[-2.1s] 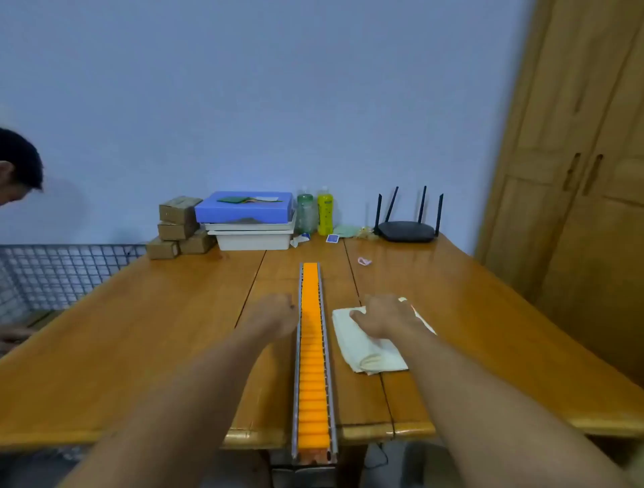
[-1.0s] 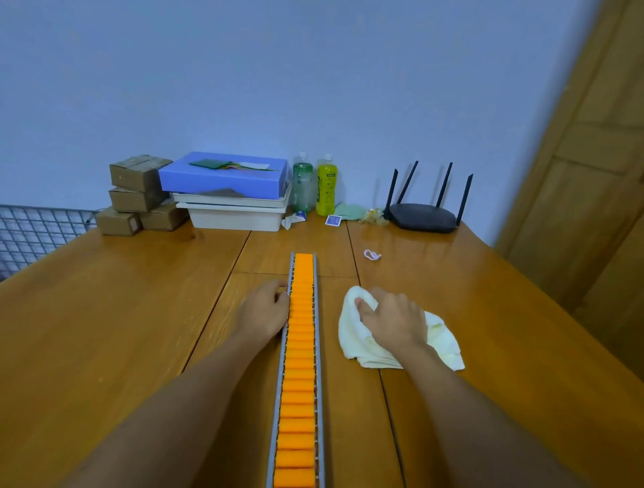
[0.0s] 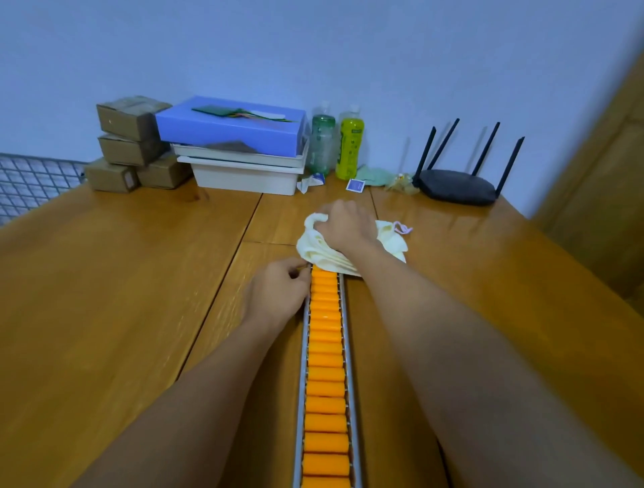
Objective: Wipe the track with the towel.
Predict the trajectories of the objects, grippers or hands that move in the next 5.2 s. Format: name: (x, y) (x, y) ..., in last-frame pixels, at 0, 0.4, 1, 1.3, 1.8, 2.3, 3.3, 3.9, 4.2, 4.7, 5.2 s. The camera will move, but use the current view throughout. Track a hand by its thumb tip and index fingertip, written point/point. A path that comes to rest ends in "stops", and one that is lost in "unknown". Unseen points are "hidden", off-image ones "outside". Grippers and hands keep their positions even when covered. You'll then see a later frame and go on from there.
white towel: (350, 244) (365, 248) (374, 246) (357, 274) (366, 274) (417, 284) (393, 326) (444, 353) (406, 355) (379, 411) (453, 446)
left hand: (306, 263)/(316, 266) (307, 263)/(314, 259) (306, 265)/(315, 266) (309, 269)/(307, 290) (306, 268)/(317, 280) (306, 265)/(319, 265) (305, 266)/(319, 272) (301, 301)/(307, 284) (299, 333)/(314, 335) (305, 366)/(302, 384) (302, 364)/(308, 346)
right hand: (319, 222)/(316, 212) (333, 222)/(336, 214) (343, 206)/(342, 197) (322, 247)/(323, 244) (328, 245)/(328, 242) (375, 250)/(380, 252) (344, 291)/(352, 296) (391, 304)/(400, 303) (353, 298)/(355, 294) (315, 364)/(330, 363) (379, 392)/(395, 406)

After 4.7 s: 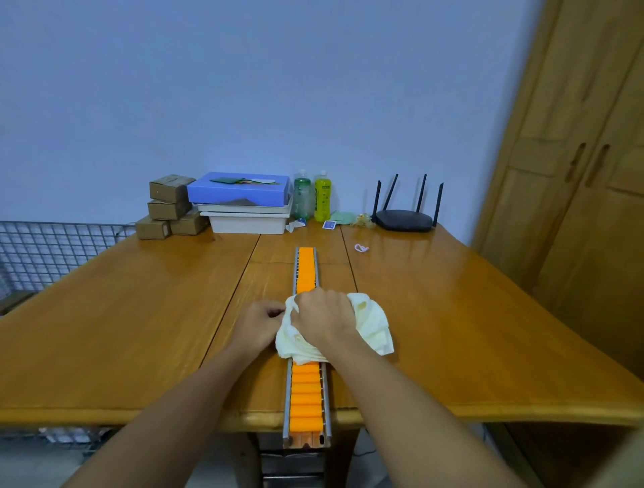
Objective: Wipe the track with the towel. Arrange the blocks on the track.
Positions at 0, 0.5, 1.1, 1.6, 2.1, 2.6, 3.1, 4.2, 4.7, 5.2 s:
white towel: (334, 327) (371, 334) (349, 361) (347, 382) (403, 404) (409, 396) (399, 340) stops
left hand: (293, 312)/(292, 325) (291, 311)/(294, 306) (281, 331)/(286, 321) (288, 340)/(294, 332) (292, 341)/(291, 329) (293, 342)/(292, 330) (293, 340)/(292, 330) (287, 293)/(293, 296) (299, 251)/(300, 250) (309, 244)/(306, 240)
right hand: (297, 304)/(306, 308) (332, 313)/(341, 320) (302, 329)/(303, 323) (295, 353)/(303, 346) (345, 374)/(360, 377) (360, 360)/(364, 350) (354, 325)/(370, 301) (342, 276)/(349, 269) (341, 272)/(347, 270) (342, 270)/(348, 271)

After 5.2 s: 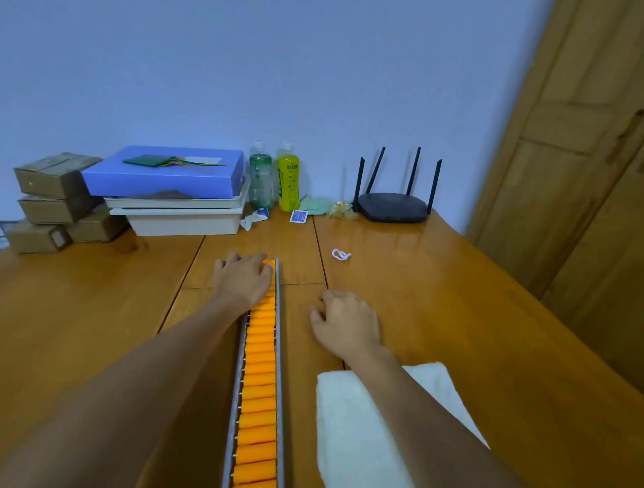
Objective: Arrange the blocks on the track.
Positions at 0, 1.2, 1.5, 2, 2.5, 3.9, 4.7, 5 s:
left hand: (267, 260)/(264, 251) (266, 290)/(264, 292) (262, 300)/(261, 302) (262, 325)/(262, 320) (259, 354)/(261, 347) outside outside outside
right hand: (316, 304)/(324, 300) (304, 314)/(321, 307) (312, 327)/(322, 322) (321, 350)/(331, 357) (334, 376)/(345, 370) outside/(377, 442) outside outside

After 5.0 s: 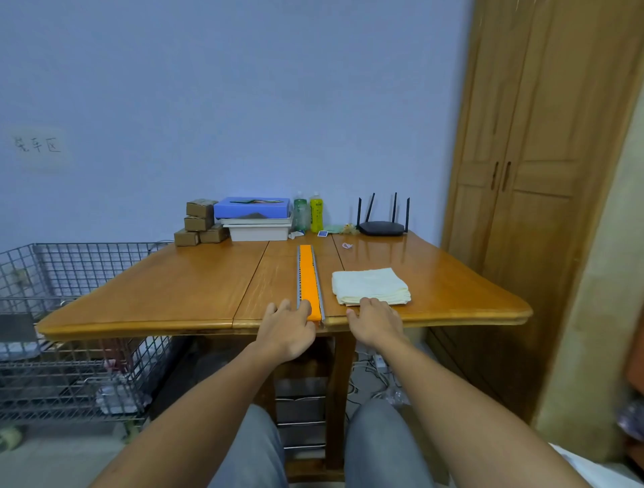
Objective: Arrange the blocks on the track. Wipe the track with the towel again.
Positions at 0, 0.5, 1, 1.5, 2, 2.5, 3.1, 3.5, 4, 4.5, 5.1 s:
white towel: (369, 286) (369, 286) (369, 286) (369, 286) (371, 287) (365, 266) (321, 245) (321, 251) (341, 249) (322, 258) (332, 257)
left hand: (311, 314)/(309, 313) (311, 318)/(310, 317) (301, 293)/(301, 297) (292, 279)/(292, 281) (289, 273)/(290, 275) (292, 254)/(292, 253) (296, 253)/(299, 252) (296, 253)/(298, 251) (297, 253)/(297, 250) (293, 257)/(294, 265) (296, 253)/(300, 253)
right hand: (350, 307)/(362, 304) (354, 304)/(366, 301) (351, 291)/(361, 288) (343, 276)/(356, 269) (343, 269)/(349, 267) (342, 249)/(347, 251) (301, 232)/(302, 232) (301, 240)/(303, 240) (320, 238)/(323, 240) (299, 246)/(300, 247) (310, 246)/(313, 250)

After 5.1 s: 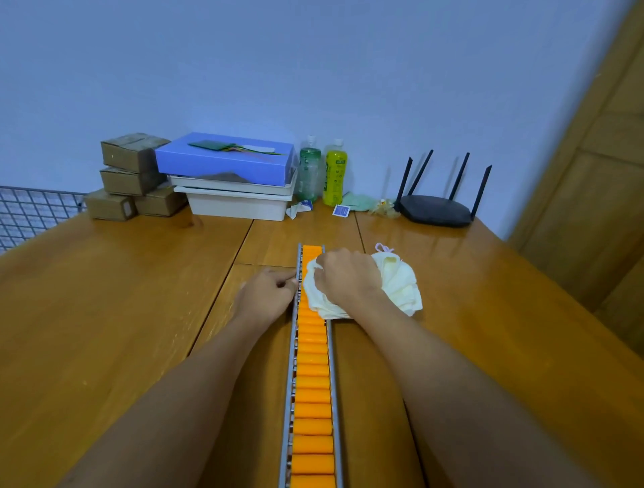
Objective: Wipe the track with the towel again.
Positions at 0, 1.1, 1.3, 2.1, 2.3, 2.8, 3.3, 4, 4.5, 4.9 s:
white towel: (362, 287) (360, 327) (380, 334) (385, 366) (360, 402) (392, 421) (446, 469) outside outside outside
left hand: (294, 275)/(301, 270) (297, 273)/(306, 281) (298, 274)/(307, 277) (284, 315)/(295, 311) (287, 354)/(306, 357) (287, 363)/(299, 350) (284, 399)/(293, 379) (285, 459)/(285, 440) outside/(283, 476) outside
right hand: (323, 265)/(326, 268) (313, 294)/(321, 300) (333, 299)/(341, 307) (332, 316)/(330, 303) (291, 357)/(297, 342) (330, 368)/(335, 366) (372, 404)/(377, 413) (334, 487)/(349, 467) outside outside

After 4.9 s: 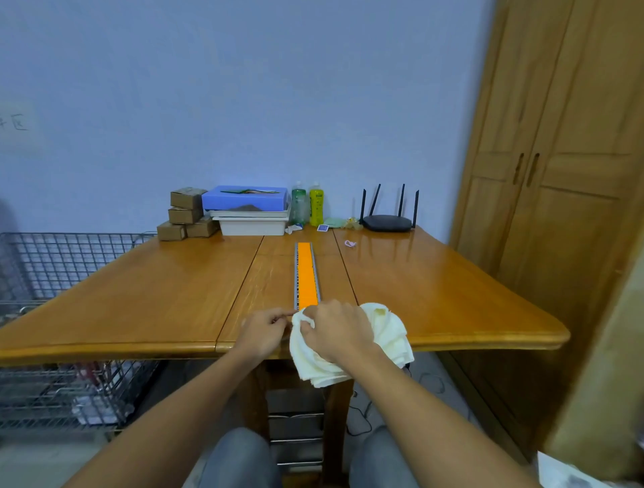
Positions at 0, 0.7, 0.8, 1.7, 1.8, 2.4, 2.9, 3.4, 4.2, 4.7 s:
white towel: (350, 342) (385, 337) (385, 329) (353, 273) (348, 269) (331, 255) (330, 256) (330, 260) (332, 272) (334, 279)
left hand: (285, 316)/(299, 312) (282, 313)/(297, 314) (282, 307)/(297, 310) (294, 260)/(298, 263) (295, 255)/(297, 255) (295, 253)/(298, 249) (295, 253)/(296, 249) (295, 253)/(295, 252) (295, 258)/(297, 257) (293, 266)/(295, 264)
right hand: (303, 315)/(304, 308) (340, 309)/(342, 304) (345, 301)/(345, 298) (341, 249)/(343, 248) (337, 245)/(338, 245) (313, 236)/(314, 237) (309, 242)/(310, 240) (311, 248)/(313, 249) (311, 255)/(314, 254) (312, 262)/(316, 262)

